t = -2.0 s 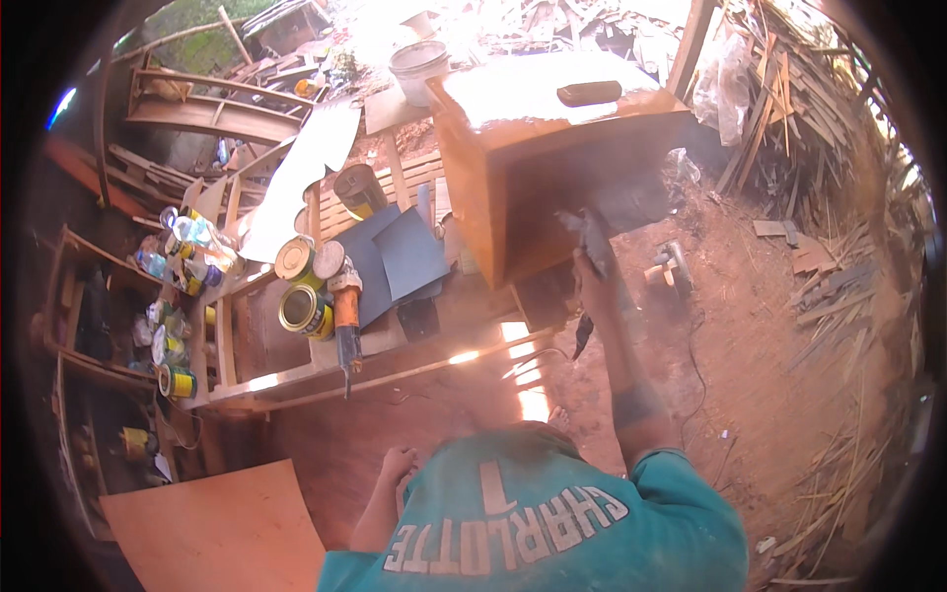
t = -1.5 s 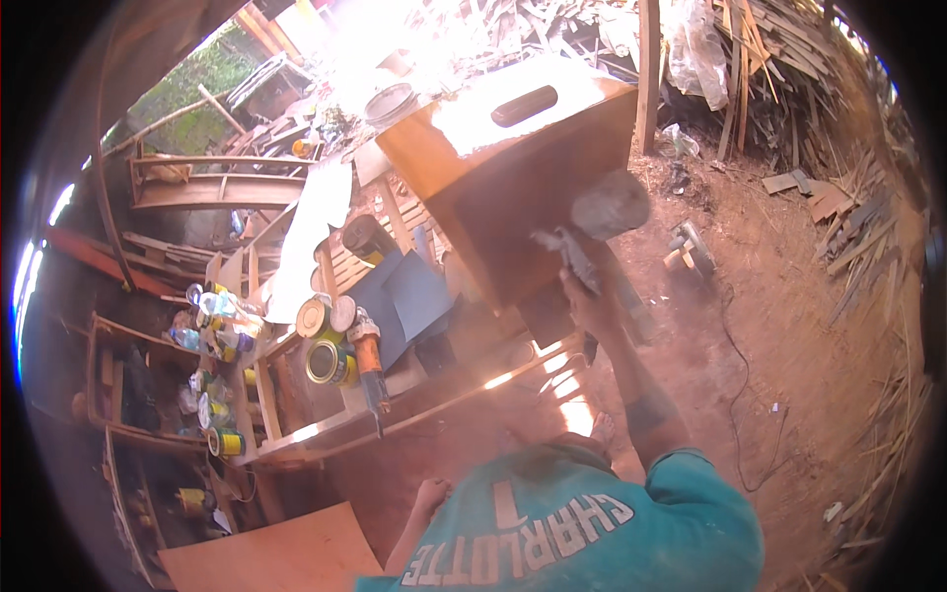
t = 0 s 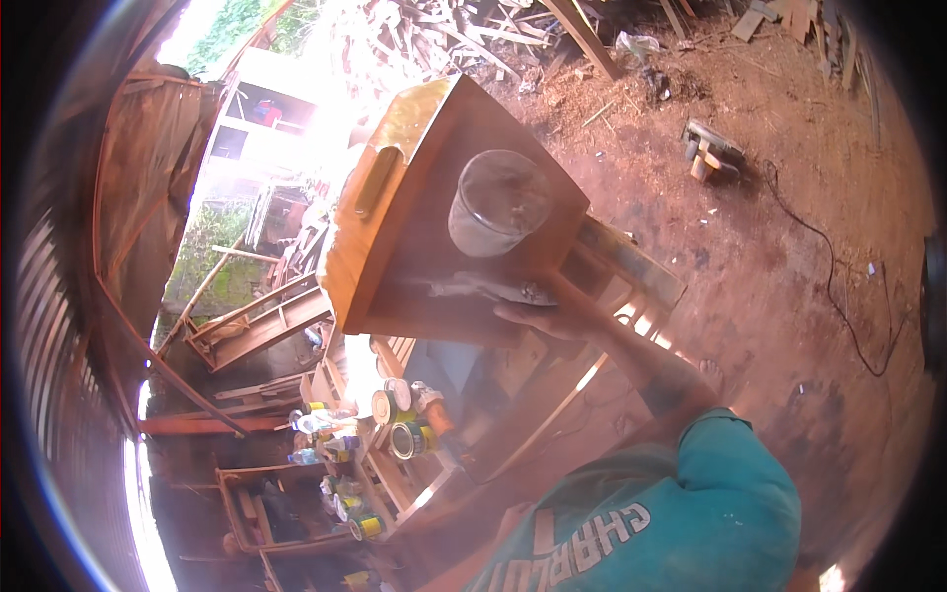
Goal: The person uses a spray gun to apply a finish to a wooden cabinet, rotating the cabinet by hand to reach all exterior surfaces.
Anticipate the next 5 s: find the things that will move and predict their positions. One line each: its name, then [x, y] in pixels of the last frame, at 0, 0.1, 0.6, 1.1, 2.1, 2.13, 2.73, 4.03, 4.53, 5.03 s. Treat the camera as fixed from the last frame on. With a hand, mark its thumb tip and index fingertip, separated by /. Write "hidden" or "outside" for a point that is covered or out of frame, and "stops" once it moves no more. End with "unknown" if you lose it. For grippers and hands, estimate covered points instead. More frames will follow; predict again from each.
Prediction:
metal spray gun with cup: [497, 269] [504, 244] [538, 247] [526, 247] [505, 224] [505, 223] [512, 244] [589, 227] [548, 224] [562, 232]
red air hose: hidden hidden hidden [640, 399] [625, 414] [625, 413] [654, 418] [587, 383] [563, 376] [622, 391]
left hand: [533, 505]/[534, 504] [529, 501]/[530, 500] [541, 489]/[542, 488] [590, 495]/[590, 493] [595, 494]/[595, 492] [595, 493]/[594, 491] [601, 491]/[601, 488] [572, 457]/[573, 453] [553, 471]/[556, 469] [562, 471]/[563, 471]
right hand: [499, 305]/[480, 263] [501, 283]/[487, 240] [531, 275]/[516, 252] [512, 277]/[518, 286] [513, 245]/[518, 262] [515, 240]/[520, 257] [526, 264]/[535, 288] [587, 278]/[578, 249] [547, 267]/[547, 250] [582, 272]/[589, 252]

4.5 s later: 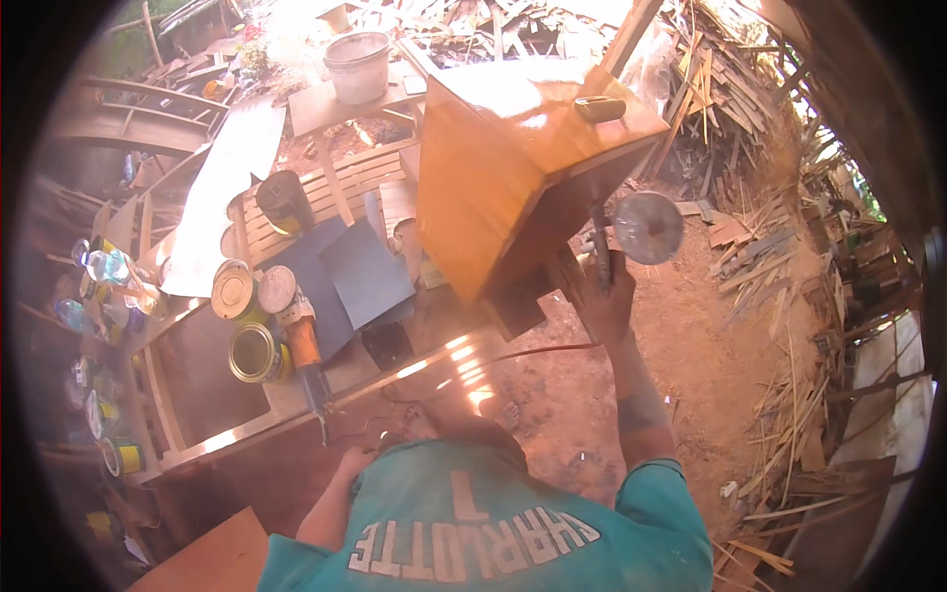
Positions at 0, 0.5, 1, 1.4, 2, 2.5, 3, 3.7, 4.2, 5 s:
metal spray gun with cup: [618, 237] [593, 245] [630, 253] [661, 237] [643, 256] [690, 288] [658, 333] [634, 289] [637, 242] [625, 240]
red air hose: [533, 351] [564, 384] [581, 362] [587, 384] [581, 425] [598, 383] hidden hidden [627, 334] [620, 328]
left hand: [377, 454]/[374, 453] [382, 457]/[378, 458] [398, 446]/[395, 448] [395, 449]/[392, 449] [392, 452]/[389, 452] [450, 416]/[451, 414] [685, 352]/[692, 272] [674, 341]/[659, 250] [400, 462]/[390, 456] [390, 474]/[380, 470]
right hand: [590, 261]/[594, 249] [589, 279]/[597, 269] [621, 277]/[621, 263] [633, 274]/[639, 272] [629, 294]/[638, 296] [671, 316]/[665, 312] [608, 400]/[603, 374] [616, 346]/[639, 310] [622, 259]/[632, 247] [611, 254]/[627, 234]

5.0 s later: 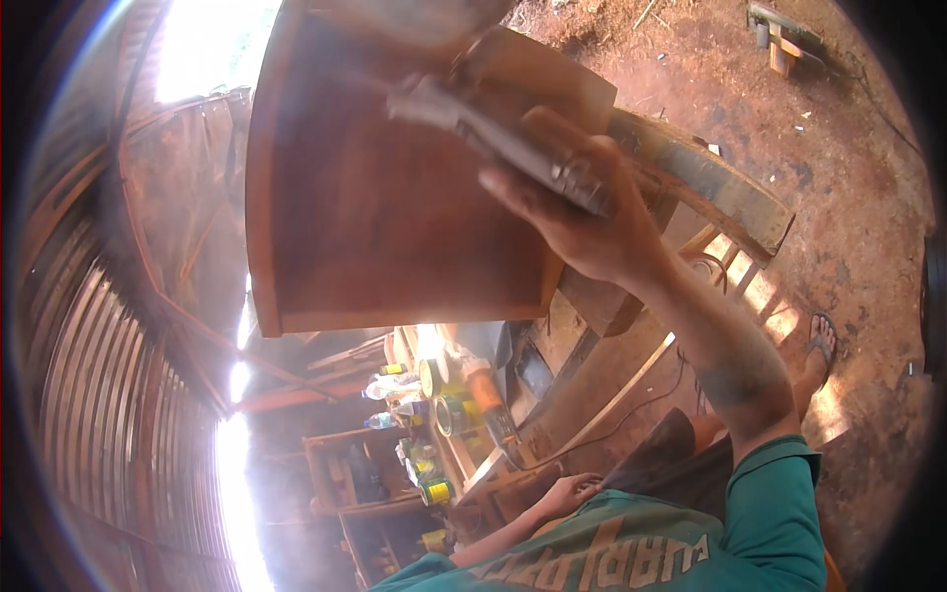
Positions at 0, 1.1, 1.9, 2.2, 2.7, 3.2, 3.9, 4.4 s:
metal spray gun with cup: [481, 121] [339, 275] hidden hidden outside hidden outside outside
red air hose: [713, 266] hidden hidden hidden hidden hidden hidden outside
left hand: [599, 486]/[601, 479] [631, 477]/[635, 467] [679, 441]/[683, 440] [719, 416]/[731, 411] [820, 404]/[816, 413] [837, 387]/[836, 399] [844, 411]/[844, 419] [849, 400]/[848, 406]
right hand: [482, 182]/[463, 115] [432, 423]/[366, 340] unknown

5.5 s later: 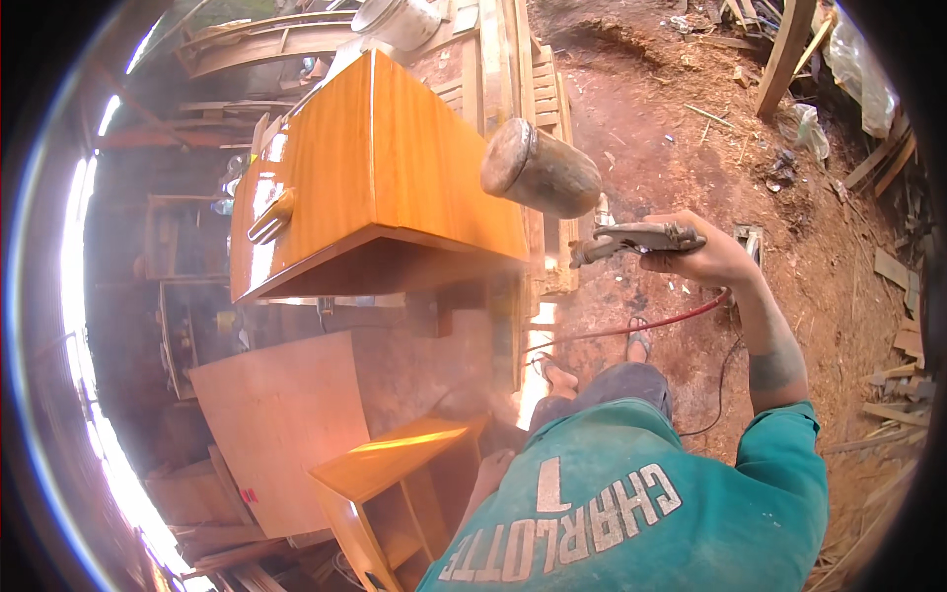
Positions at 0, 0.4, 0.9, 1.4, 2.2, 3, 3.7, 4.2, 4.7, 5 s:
metal spray gun with cup: [604, 225] [593, 182] [585, 152] [702, 260] [553, 574] hidden [232, 69] [220, 49] hidden outside
red air hose: [629, 330] [613, 312] [598, 333] [601, 417] [569, 399] [653, 316] [575, 190] [593, 155] [640, 286] [629, 360]
left hand: [511, 453]/[510, 451] [510, 459]/[509, 456] [516, 452]/[516, 450] [528, 431]/[529, 430] [512, 434]/[501, 417] [505, 398]/[498, 390] [472, 391]/[461, 381] [485, 391]/[477, 375] [489, 395]/[487, 380] [465, 407]/[465, 393]
right hand: [638, 260]/[613, 227] [613, 221]/[610, 205] [586, 202]/[590, 189] [680, 308]/[668, 304] outside/[577, 514] unknown

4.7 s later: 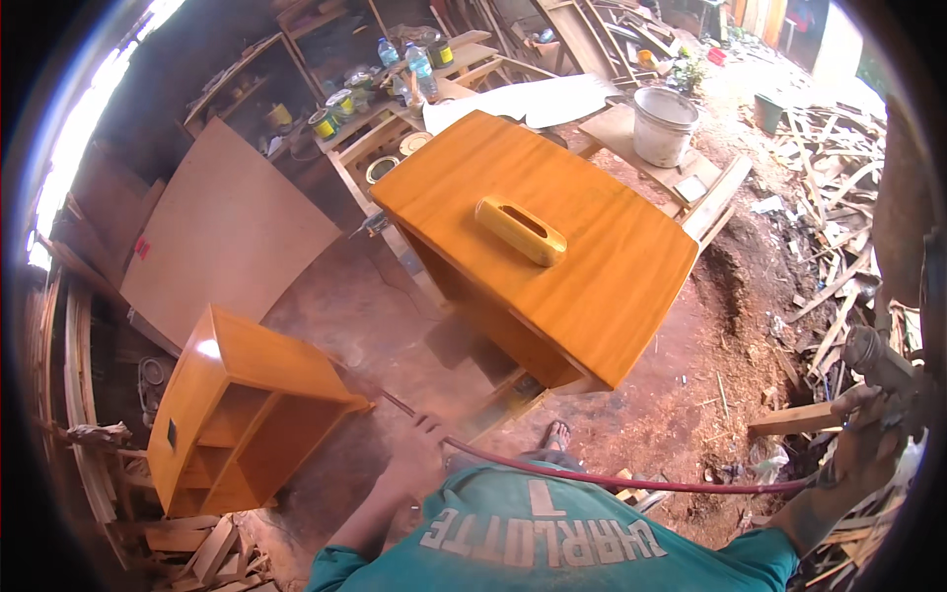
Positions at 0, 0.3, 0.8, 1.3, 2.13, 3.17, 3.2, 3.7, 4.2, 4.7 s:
metal spray gun with cup: [888, 348] [835, 391] [380, 369] outside outside [321, 287] [316, 284] [210, 152] [192, 125] [221, 117]
red air hose: [607, 480] [556, 511] [470, 550] [464, 561] [355, 506] [247, 335] [245, 334] [387, 344] [273, 302] [276, 254]
left hand: [444, 445]/[454, 436] [411, 430]/[423, 422] [354, 432]/[362, 431] [374, 452]/[380, 450] [386, 464]/[391, 456] [339, 364]/[341, 344] [339, 356]/[341, 334] [346, 359]/[347, 356] [219, 270]/[231, 269] [243, 269]/[239, 268]
right hand: [884, 444]/[880, 388] [803, 522]/[780, 488] [390, 466]/[416, 462] outside outside [310, 336]/[312, 320] [305, 330]/[308, 314] [212, 179]/[229, 164] [198, 142]/[205, 141] [222, 131]/[229, 136]

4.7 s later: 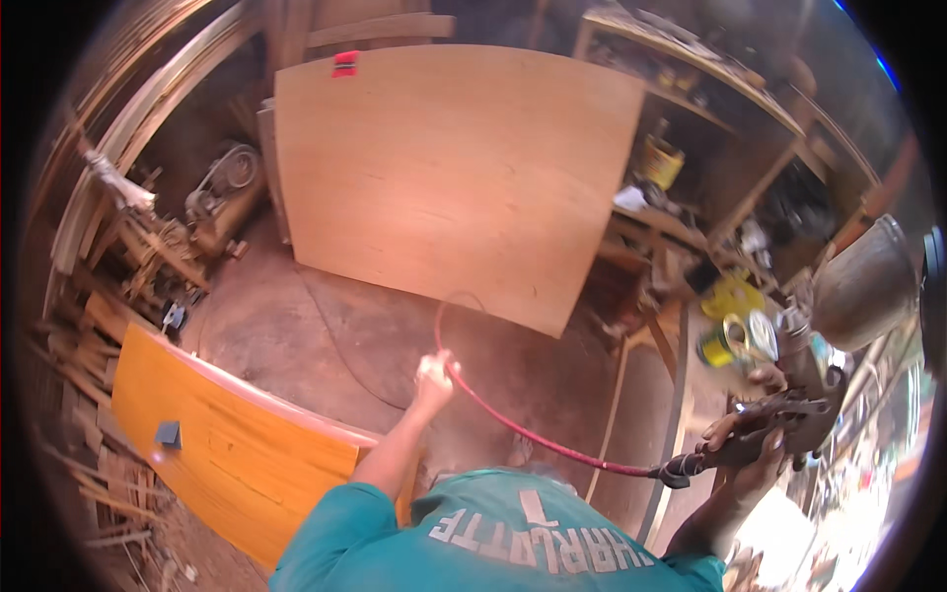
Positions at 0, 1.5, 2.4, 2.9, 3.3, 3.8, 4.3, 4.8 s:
metal spray gun with cup: [811, 363] [210, 173] [195, 147] [231, 80] [288, 85] [297, 96] [298, 98] [306, 100]
red air hose: [518, 429] [223, 192] [175, 187] [213, 145] [240, 161] [236, 176] [238, 178] [244, 190]
left hand: [454, 366]/[449, 353] [207, 199]/[207, 205] [186, 160]/[189, 166] [223, 89]/[227, 89] [278, 91]/[283, 90] [288, 100]/[293, 98] [289, 103]/[294, 107] [296, 107]/[295, 113]
right hand: [783, 433]/[756, 398] [217, 140]/[226, 120] [196, 130]/[211, 108] [241, 173]/[254, 167] [245, 235]/[251, 242] [233, 249]/[230, 256] [235, 233]/[236, 240] [233, 233]/[231, 240]

